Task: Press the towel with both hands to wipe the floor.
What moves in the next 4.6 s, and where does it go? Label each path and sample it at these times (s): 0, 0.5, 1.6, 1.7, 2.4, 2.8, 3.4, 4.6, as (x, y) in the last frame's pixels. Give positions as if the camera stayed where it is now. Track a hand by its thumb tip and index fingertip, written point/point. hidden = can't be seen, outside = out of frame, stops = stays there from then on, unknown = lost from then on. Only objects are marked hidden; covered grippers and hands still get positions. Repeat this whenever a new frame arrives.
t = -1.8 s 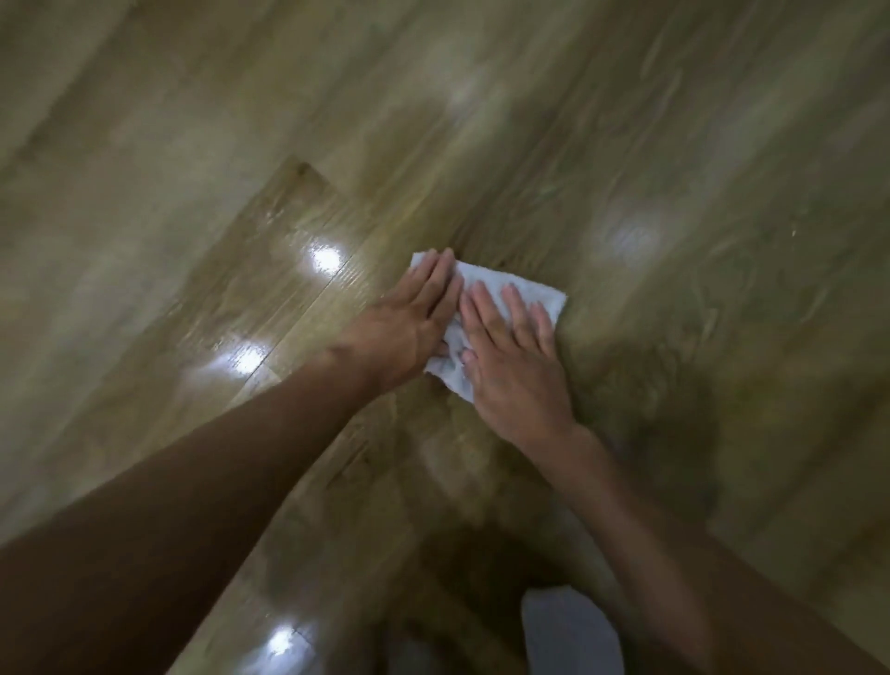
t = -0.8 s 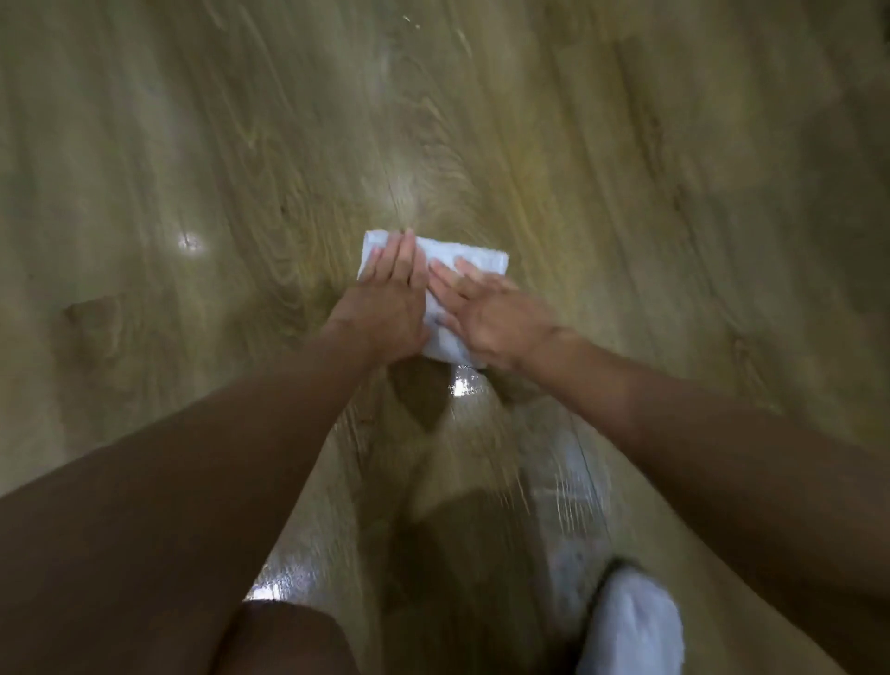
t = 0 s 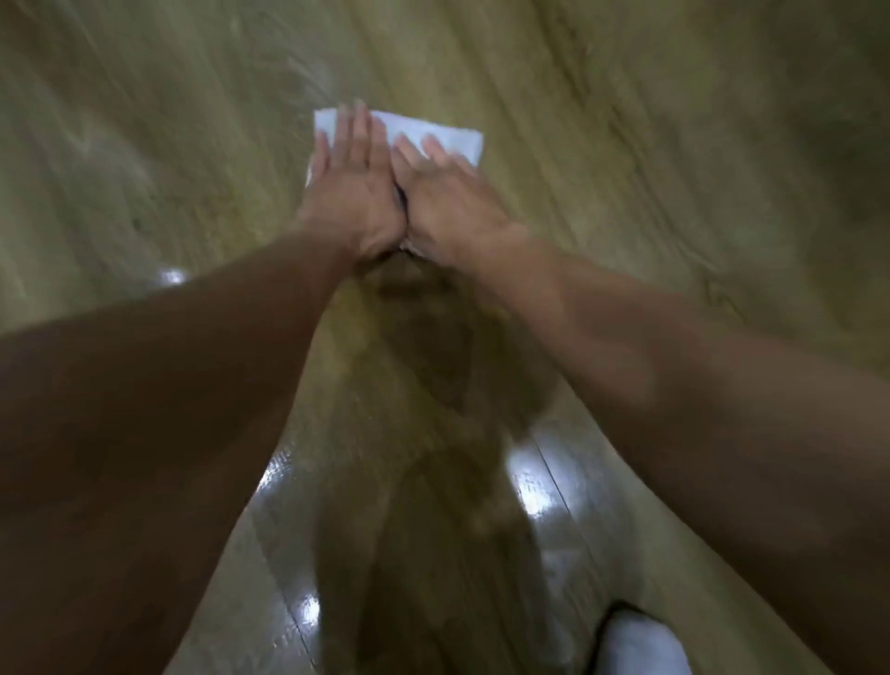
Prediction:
white folded towel: (395, 175) (501, 298) (616, 196) (627, 179) (678, 248) (696, 278) (709, 292) (790, 247)
left hand: (395, 205)/(365, 128) (503, 320)/(509, 234) (615, 214)/(632, 149) (631, 193)/(649, 134) (572, 173)/(602, 144) (574, 172)/(601, 138) (591, 178)/(608, 132) (648, 254)/(688, 147)
right hand: (400, 216)/(404, 146) (504, 341)/(526, 276) (605, 236)/(650, 185) (599, 221)/(662, 169) (667, 203)/(702, 173) (646, 276)/(687, 248) (659, 290)/(703, 257) (762, 230)/(789, 197)

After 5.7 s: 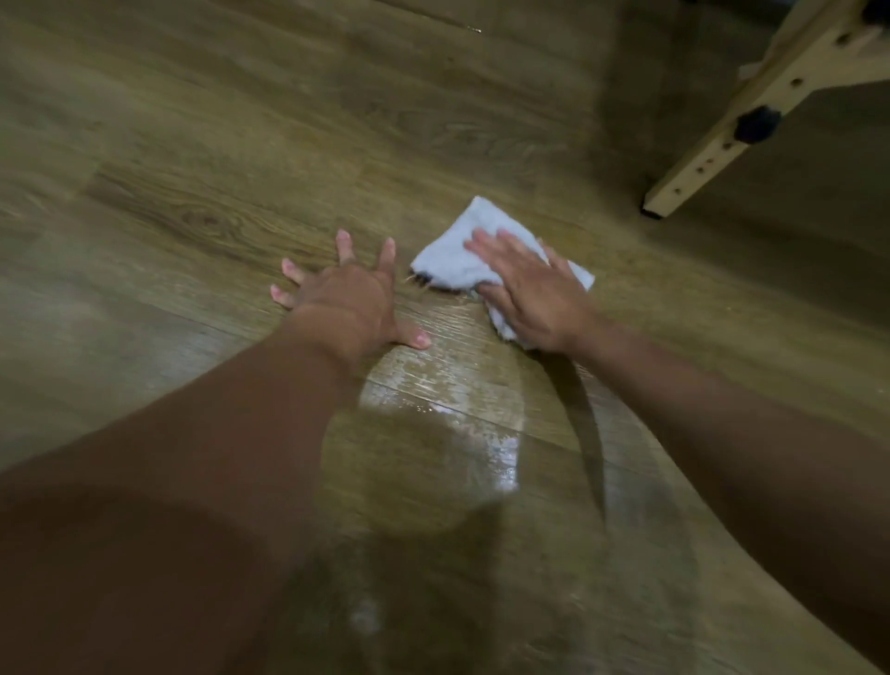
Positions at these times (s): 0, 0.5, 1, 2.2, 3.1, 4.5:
white folded towel: (502, 269) (538, 382) (431, 436) (428, 417) (367, 448) (622, 489)
left hand: (432, 339)/(391, 234) (431, 342)/(391, 237) (379, 305)/(376, 258) (432, 458)/(424, 405) (371, 478)/(363, 407) (629, 515)/(645, 458)
right hand: (485, 281)/(478, 238) (526, 394)/(520, 342) (409, 480)/(409, 420) (430, 473)/(438, 411) (388, 518)/(386, 455) (649, 548)/(646, 490)

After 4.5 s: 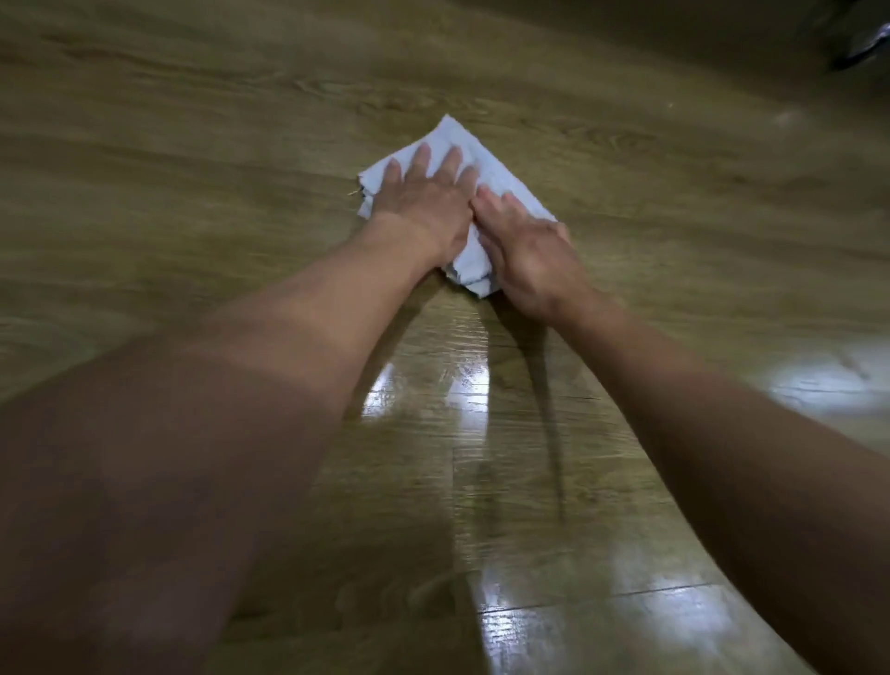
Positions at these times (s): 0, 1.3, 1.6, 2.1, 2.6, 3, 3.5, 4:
white folded towel: (460, 205) (253, 288) (166, 415) (140, 456) outside outside outside (102, 561)
left hand: (469, 221)/(476, 176) (240, 325)/(221, 257) (105, 434)/(76, 364) (115, 506)/(102, 433) outside outside outside (24, 646)/(44, 545)
right hand: (493, 245)/(482, 201) (265, 352)/(255, 290) (155, 465)/(126, 400) (185, 526)/(158, 469) (26, 533)/outside outside outside (165, 598)/(113, 546)

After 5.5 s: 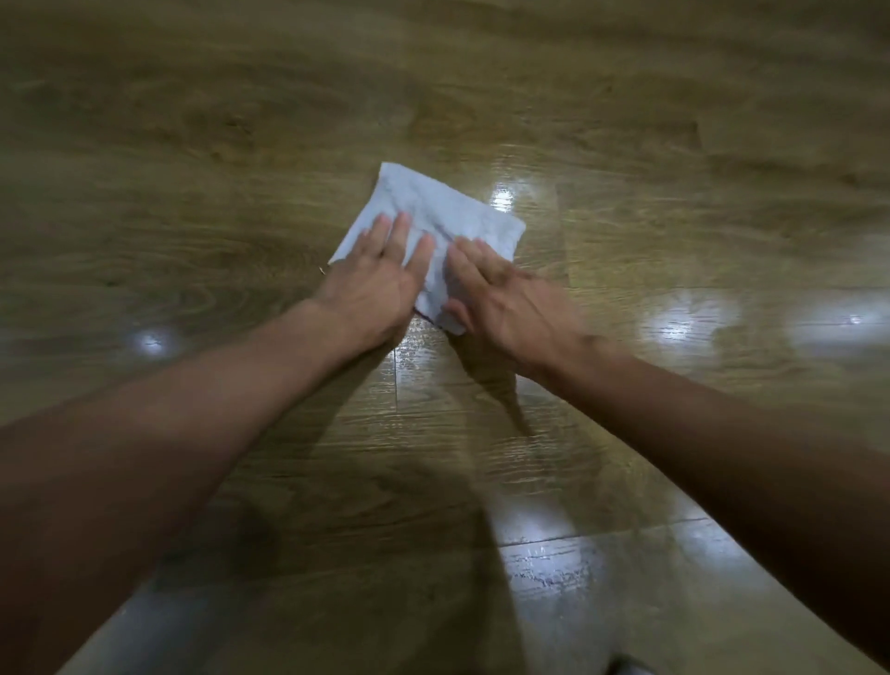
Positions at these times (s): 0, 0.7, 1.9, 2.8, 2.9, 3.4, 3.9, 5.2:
white folded towel: (430, 245) (528, 284) (506, 351) (314, 248) (321, 302) (180, 279) (32, 416) outside
left hand: (407, 281)/(425, 221) (504, 313)/(530, 257) (455, 367)/(466, 314) (273, 287)/(267, 256) (284, 369)/(282, 321) (137, 324)/(127, 298) (0, 495)/outside outside
right hand: (452, 301)/(460, 258) (569, 358)/(544, 310) (500, 402)/(503, 350) (338, 299)/(318, 273) (352, 379)/(326, 345) (215, 327)/(186, 304) (89, 447)/(38, 425) (38, 509)/outside

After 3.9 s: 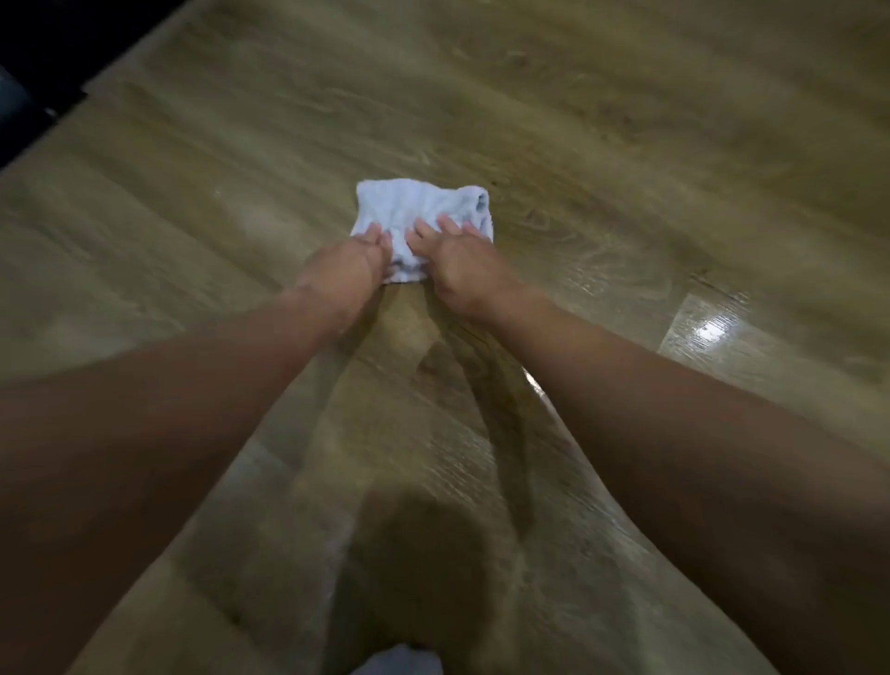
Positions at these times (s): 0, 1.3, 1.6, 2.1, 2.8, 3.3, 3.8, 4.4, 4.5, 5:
white folded towel: (421, 231) (382, 233) (400, 287) (483, 300) (576, 394) (632, 392) (668, 404) (696, 443) (719, 507) (747, 507)
left hand: (379, 264)/(376, 236) (335, 251)/(342, 227) (392, 333)/(396, 298) (472, 319)/(481, 280) (558, 424)/(587, 383) (612, 423)/(642, 370) (659, 437)/(684, 389) (689, 483)/(716, 430) (701, 539)/(737, 491) (737, 542)/(766, 490)
right hand: (437, 267)/(416, 239) (379, 288)/(367, 237) (411, 357)/(406, 310) (516, 345)/(512, 301) (601, 487)/(600, 430) (649, 455)/(667, 394) (682, 460)/(700, 404) (719, 512)/(733, 458) (732, 594)/(749, 532) (752, 567)/(788, 518)

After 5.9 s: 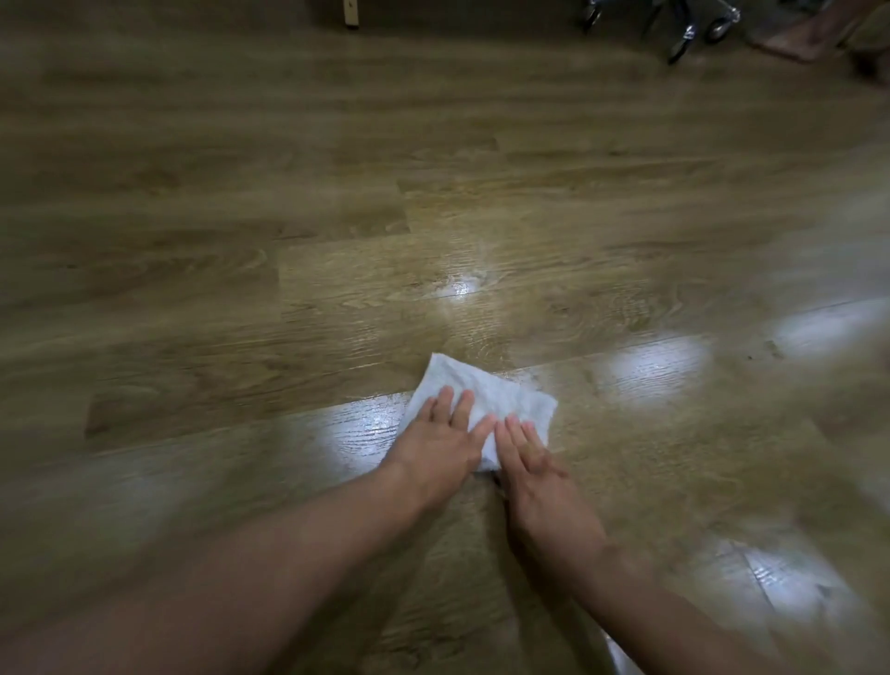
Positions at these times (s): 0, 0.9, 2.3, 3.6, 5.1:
white folded towel: (477, 418) (514, 376) (601, 384) (569, 440) (379, 617)
left hand: (467, 439)/(488, 398) (509, 399)/(510, 346) (599, 415)/(604, 373) (565, 489)/(561, 429) outside/(311, 640)
right hand: (511, 479)/(502, 437) (544, 401)/(536, 356) (616, 410)/(622, 385) (578, 457)/(588, 416) (378, 660)/(362, 594)

